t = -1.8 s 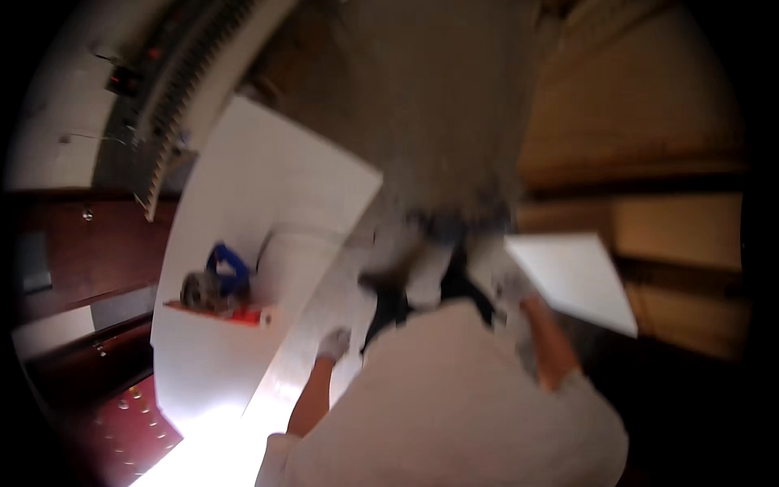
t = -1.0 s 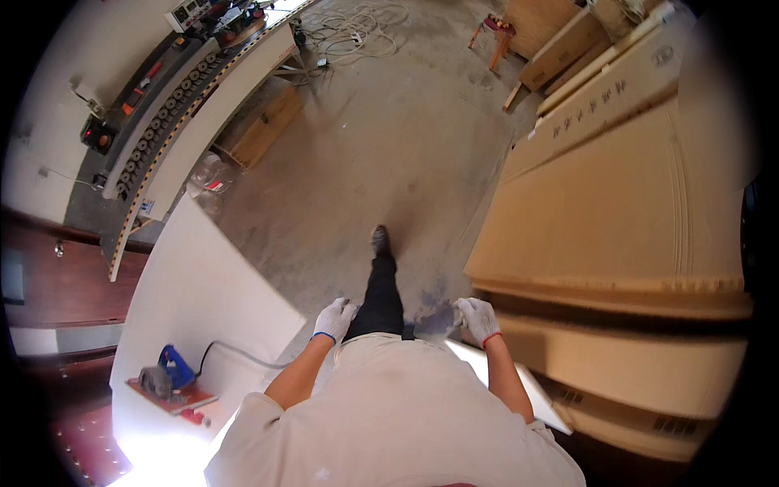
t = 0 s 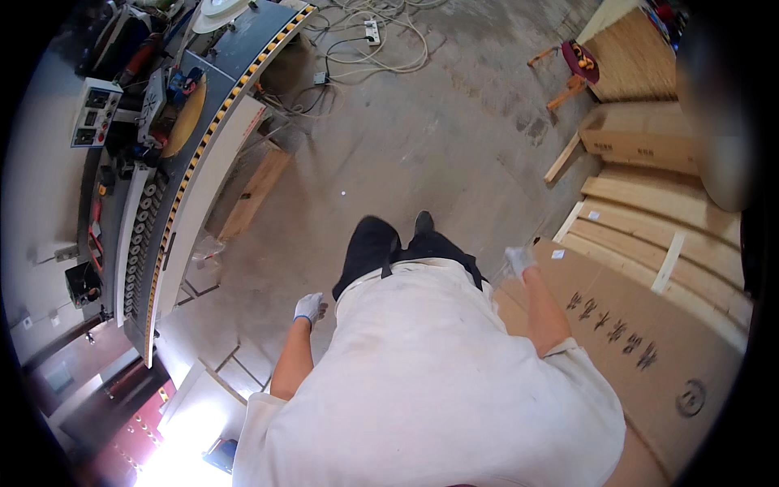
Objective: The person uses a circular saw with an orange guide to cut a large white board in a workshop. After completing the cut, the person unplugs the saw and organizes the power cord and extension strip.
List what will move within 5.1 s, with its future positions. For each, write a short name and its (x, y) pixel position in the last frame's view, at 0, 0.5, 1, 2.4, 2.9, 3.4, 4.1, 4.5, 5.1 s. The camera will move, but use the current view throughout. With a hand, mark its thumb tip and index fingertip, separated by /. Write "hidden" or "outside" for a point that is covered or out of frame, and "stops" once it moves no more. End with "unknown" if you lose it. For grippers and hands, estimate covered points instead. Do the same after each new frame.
white power strip with long cord: (372, 33) (372, 33) (372, 33) (415, 43) (392, 74) (424, 40) (396, 25) (336, 11) (336, 11)
black power cable with plug: (341, 43) (341, 43) (341, 43) outside outside (327, 10) stops
grey plug with pale cord: hidden hidden (357, 2) hidden hidden outside outside (359, 25) (359, 25)
left hand: (320, 291)/(324, 295) (336, 162)/(336, 168) (356, 63)/(364, 71) outside/(364, 0) (368, 10)/(355, 16) outside/(366, 8) (356, 1)/(354, 4) (386, 28)/(383, 36) (310, 121)/(314, 126)
right hand: (503, 259)/(503, 258) (495, 82)/(502, 95) (431, 14)/(438, 19) outside/(368, 2) outside (369, 9)/(378, 10) outside outside (407, 14)/(404, 14)

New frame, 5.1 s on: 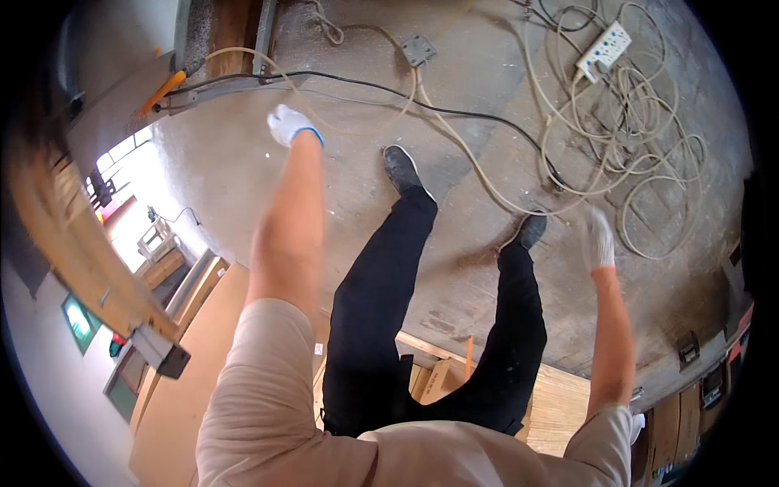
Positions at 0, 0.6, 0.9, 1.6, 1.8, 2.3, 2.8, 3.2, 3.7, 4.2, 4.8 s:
black power cable with plug: (408, 99) (394, 96) (385, 225) (342, 237) (342, 237) (469, 150) (510, 122) (471, 111) (464, 43) (425, 27) (425, 27)
small grey socket box with thin cable: (417, 50) (417, 50) (422, 125) (382, 262) (327, 204) (445, 305) (407, 228) (413, 247) (479, 193) (377, 41) (375, 54)
left hand: (283, 104)/(286, 110) (286, 98)/(293, 104) (334, 233)/(346, 249) (256, 343)/(276, 349) (271, 341)/(283, 336) (333, 305)/(371, 308) (349, 322)/(363, 328) (340, 323)/(362, 325) (373, 271)/(395, 280) (282, 96)/(292, 69) (481, 273)/(482, 265)
right hand: (584, 221)/(589, 211) (556, 273)/(556, 270) (492, 306)/(508, 271) (373, 314)/(394, 281) (364, 305)/(369, 285) (386, 338)/(412, 339) (531, 234)/(498, 275) (538, 117)/(537, 152) (552, 81)/(544, 68) (534, 184)/(526, 194) (619, 140)/(620, 143)

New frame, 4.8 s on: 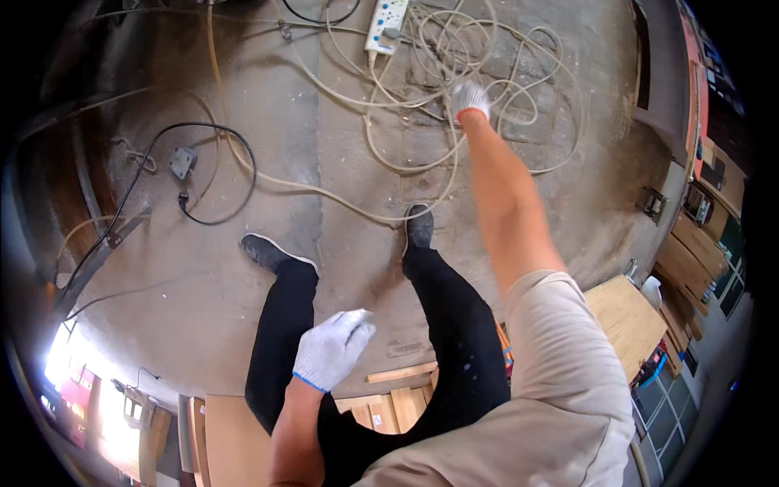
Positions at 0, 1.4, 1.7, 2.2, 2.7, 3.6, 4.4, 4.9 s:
white power strip with long cord: (387, 22) outside outside outside outside outside hidden hidden
grey plug with pale cord: (391, 33) hidden hidden outside outside hidden hidden hidden
left hand: (360, 325)/(359, 315) outside unknown

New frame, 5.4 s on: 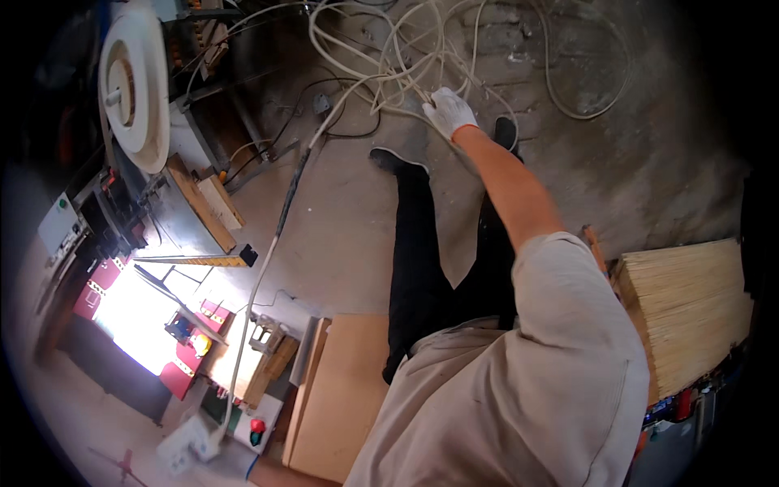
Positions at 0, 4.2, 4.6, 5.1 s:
white power strip with long cord: (189, 446) hidden (383, 455) (129, 321)

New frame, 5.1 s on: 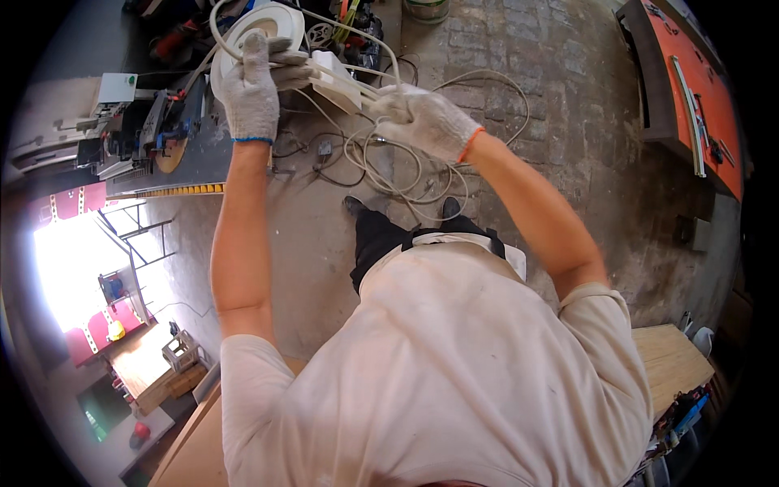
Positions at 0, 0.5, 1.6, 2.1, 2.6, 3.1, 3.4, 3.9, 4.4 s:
white power strip with long cord: (335, 82) (343, 86) hidden (213, 374) (214, 378) (207, 394) (203, 393) (147, 364) (132, 311)
left hand: (256, 37)/(282, 46) (235, 48)/(273, 50) (164, 407)/(170, 400) (224, 350)/(238, 348) (227, 377)/(239, 376) (216, 406)/(221, 402) (194, 400)/(198, 399) (156, 365)/(156, 366) (149, 344)/(145, 339)
right hand: (383, 124)/(379, 105) (390, 126)/(386, 106) (540, 55)/(538, 58) (82, 106)/(109, 49) (199, 329)/(203, 312) (220, 333)/(227, 325) (242, 288)/(245, 275) (151, 345)/(159, 344) (136, 313)/(140, 316)

